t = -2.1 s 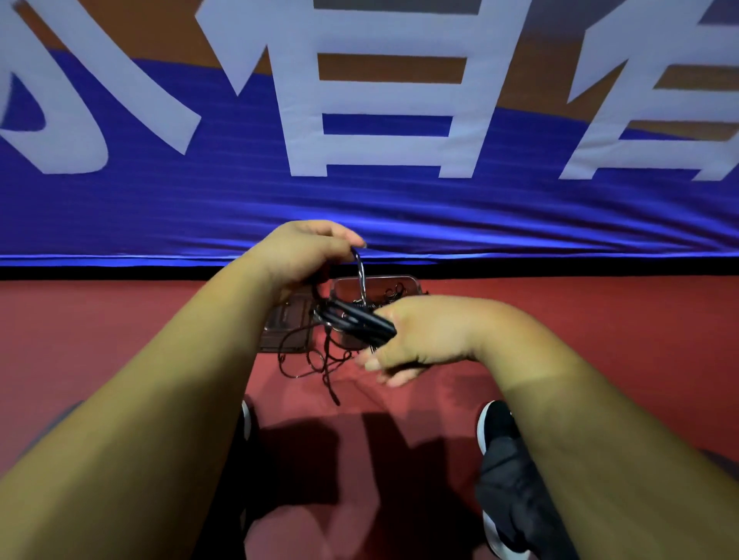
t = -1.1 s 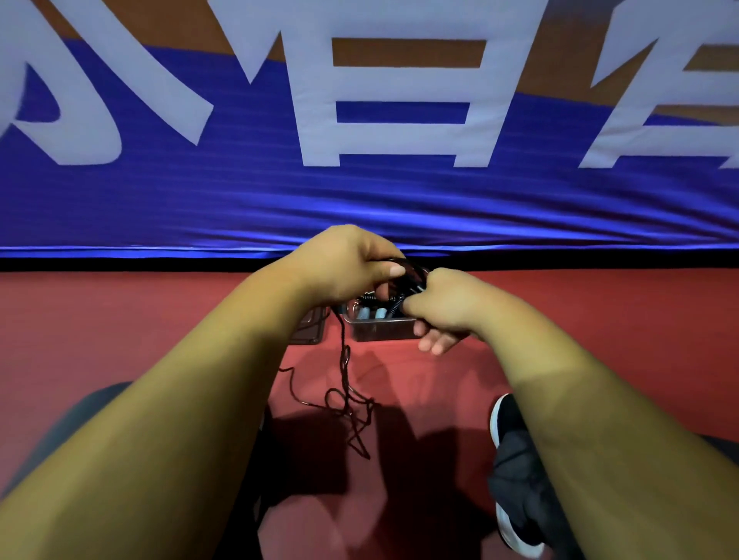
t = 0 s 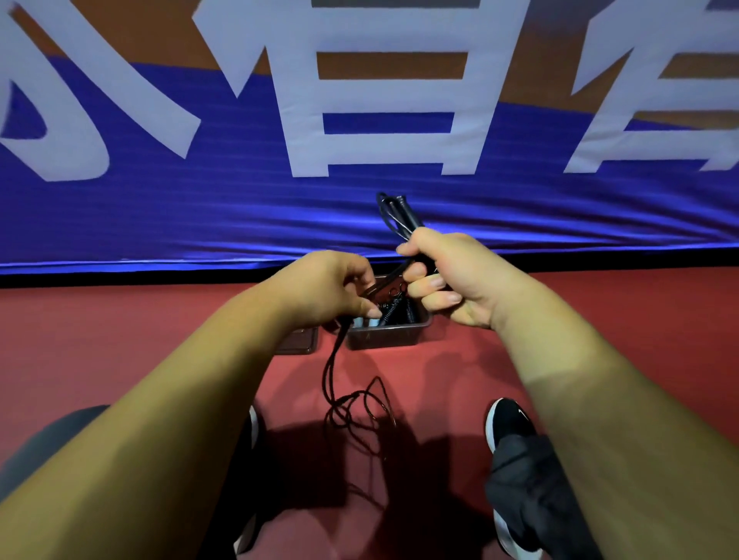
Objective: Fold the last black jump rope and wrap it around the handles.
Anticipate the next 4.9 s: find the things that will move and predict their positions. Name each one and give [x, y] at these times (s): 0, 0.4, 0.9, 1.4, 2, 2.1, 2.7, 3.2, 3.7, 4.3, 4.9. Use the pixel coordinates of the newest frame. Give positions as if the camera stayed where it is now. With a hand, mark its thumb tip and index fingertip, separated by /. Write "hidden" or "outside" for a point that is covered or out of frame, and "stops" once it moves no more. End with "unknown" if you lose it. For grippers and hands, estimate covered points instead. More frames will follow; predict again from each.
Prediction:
black jump rope: [410, 237] [408, 233] [371, 330] [409, 269] [399, 250] [402, 250] [377, 299] [403, 305] [406, 253] [501, 223] [465, 247]
left hand: [378, 314]/[367, 299] [378, 303]/[370, 311] [361, 295]/[370, 288] [380, 298]/[391, 286] [383, 302]/[384, 310] [383, 311]/[391, 313] [354, 299]/[366, 298] [381, 304]/[397, 298] [388, 300]/[386, 321] [370, 356]/[355, 349] [381, 336]/[361, 312]
right hand: [405, 252]/[407, 252] [405, 253]/[417, 251] [396, 358]/[418, 363] [410, 294]/[408, 287] [394, 246]/[393, 257] [395, 245]/[392, 256] [399, 327]/[416, 331] [419, 328]/[422, 326] [403, 277]/[408, 271] [480, 224]/[491, 226] [448, 249]/[457, 247]

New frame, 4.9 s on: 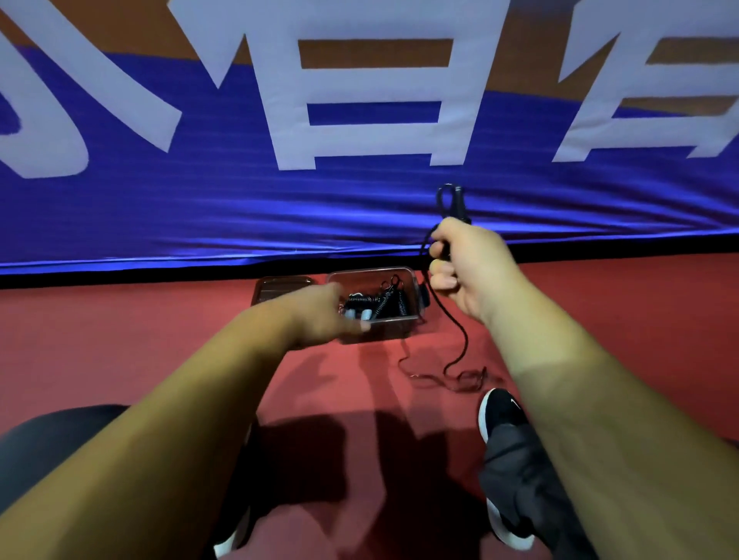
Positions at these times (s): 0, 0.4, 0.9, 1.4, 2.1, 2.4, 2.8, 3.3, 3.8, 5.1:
black jump rope: [450, 237] [399, 237] [397, 243] [383, 257] [357, 322] [388, 310] [384, 261] [375, 258] [392, 248] [383, 253]
left hand: [368, 329]/[348, 306] [386, 281]/[398, 271] [371, 245]/[359, 276] [363, 303]/[363, 318] [349, 299]/[357, 293] [367, 278]/[375, 270] [367, 265]/[370, 257] [376, 250]/[373, 283] [367, 283]/[377, 296] [370, 294]/[384, 298]
right hand: [434, 239]/[442, 237] [389, 263]/[393, 258] [380, 270]/[386, 265] [370, 283]/[383, 275] [371, 341]/[403, 348] [371, 312]/[373, 324] [391, 269]/[388, 270] [386, 269]/[385, 272] [389, 266]/[393, 262] [375, 258]/[383, 262]

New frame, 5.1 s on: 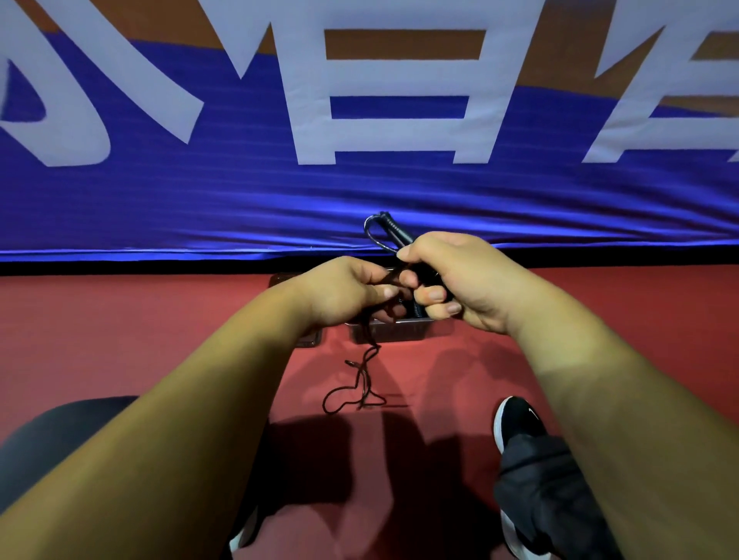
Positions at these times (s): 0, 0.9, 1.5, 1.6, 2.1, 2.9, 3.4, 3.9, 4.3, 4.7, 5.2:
black jump rope: [408, 252] [387, 324] [416, 260] [412, 253] [411, 251] [417, 256] [405, 293] [406, 326] [419, 288] [409, 275] [399, 258]
left hand: [391, 294]/[406, 298] [393, 288]/[402, 276] [368, 258]/[397, 240] [372, 265]/[384, 252] [387, 302]/[388, 303] [394, 304]/[389, 305] [381, 322]/[383, 322] [374, 297]/[385, 286] [378, 293]/[387, 270] [401, 283]/[370, 279] [363, 266]/[346, 276]
right hand: [400, 256]/[408, 261] [396, 336]/[406, 348] [414, 269]/[415, 270] [413, 264]/[417, 265] [411, 265]/[412, 266] [404, 239]/[411, 253] [386, 277]/[385, 298] [384, 315]/[383, 345] [402, 259]/[399, 285] [400, 238]/[398, 270] [388, 234]/[402, 260]

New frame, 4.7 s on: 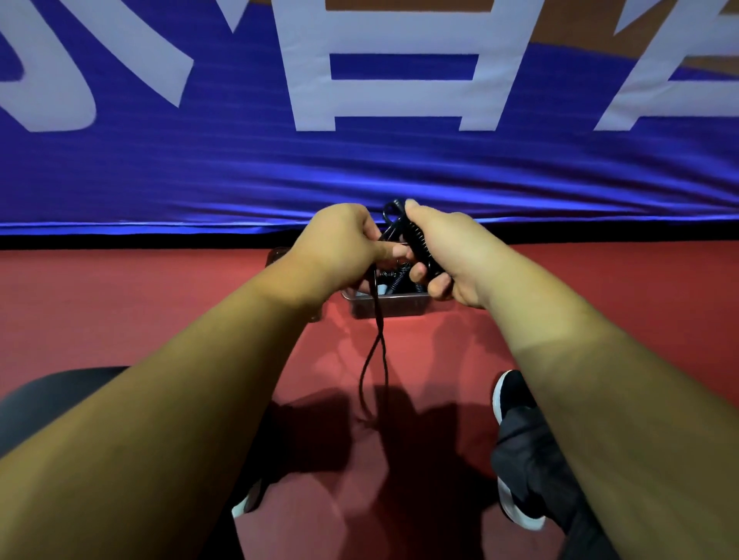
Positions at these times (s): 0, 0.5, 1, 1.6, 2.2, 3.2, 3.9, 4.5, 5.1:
black jump rope: [416, 242] [405, 225] [414, 217] [428, 222] [429, 233] [422, 223] [419, 235] [406, 303] [415, 254]
left hand: [407, 251]/[375, 247] [367, 233]/[350, 243] [391, 237]/[404, 243] [389, 204]/[405, 242] [453, 293]/[412, 246] [398, 237]/[409, 254] [376, 253]/[387, 275] [364, 265]/[395, 263] [381, 239]/[369, 236]
right hand: [407, 203]/[404, 238] [394, 198]/[408, 228] [408, 187]/[414, 219] [414, 192]/[416, 217] [419, 197]/[406, 224] [411, 189]/[411, 237] [392, 213]/[404, 233] [373, 287]/[381, 323] [398, 218]/[391, 244]

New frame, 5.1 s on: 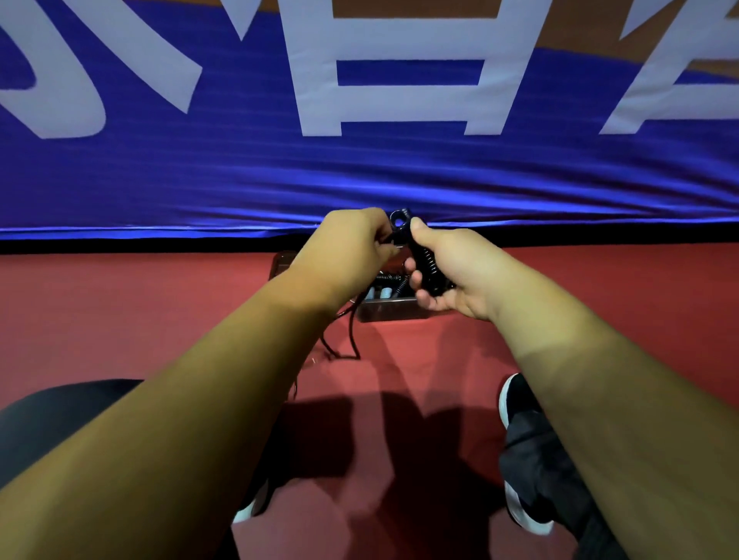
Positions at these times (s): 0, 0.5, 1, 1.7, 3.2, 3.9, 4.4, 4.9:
black jump rope: [424, 260] [423, 249] [412, 254] [410, 259] [420, 302] [416, 264] [424, 258] [428, 251]
left hand: [390, 245]/[378, 242] [410, 251]/[395, 256] [355, 233]/[353, 226] [396, 285]/[378, 259] [379, 280]/[400, 270] [396, 242]/[394, 267] [390, 240]/[395, 243] [385, 274]/[412, 266]
right hand: [406, 224]/[400, 250] [409, 208]/[402, 237] [396, 224]/[396, 245] [385, 220]/[391, 246] [384, 275]/[388, 318] [408, 220]/[403, 249] [410, 202]/[404, 244] [413, 208]/[415, 239]

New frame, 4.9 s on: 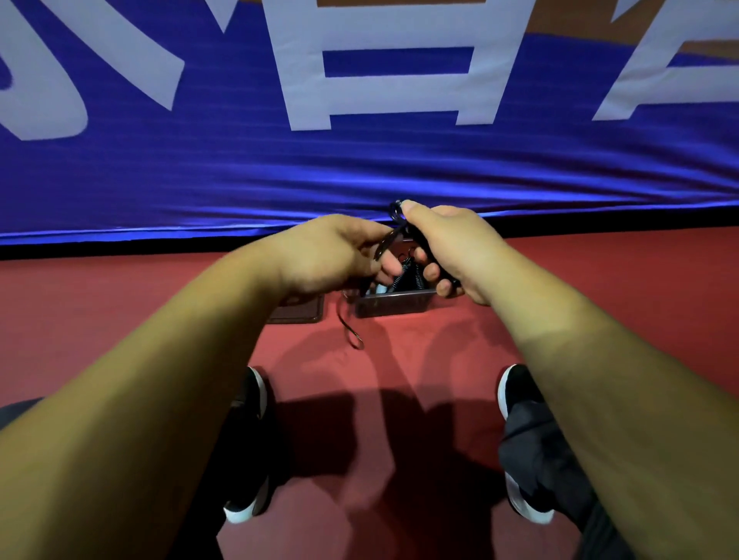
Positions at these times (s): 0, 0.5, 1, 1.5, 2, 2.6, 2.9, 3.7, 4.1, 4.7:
black jump rope: [421, 244] [406, 250] [440, 232] [432, 243] [443, 244] [418, 307] [423, 276] [427, 255] [424, 248] [415, 271]
left hand: [377, 269]/[405, 260] [351, 256]/[372, 257] [379, 213]/[400, 242] [400, 284]/[405, 281] [388, 280]/[406, 289] [378, 268]/[393, 259] [358, 247]/[386, 239] [383, 256]/[383, 250] [381, 221]/[406, 245] [387, 283]/[378, 290]
right hand: [405, 200]/[408, 232] [377, 214]/[381, 242] [413, 192]/[414, 231] [398, 208]/[416, 238] [409, 211]/[420, 245] [376, 280]/[373, 325] [397, 228]/[394, 272] [409, 219]/[398, 240] [404, 208]/[399, 225] [376, 230]/[384, 260]

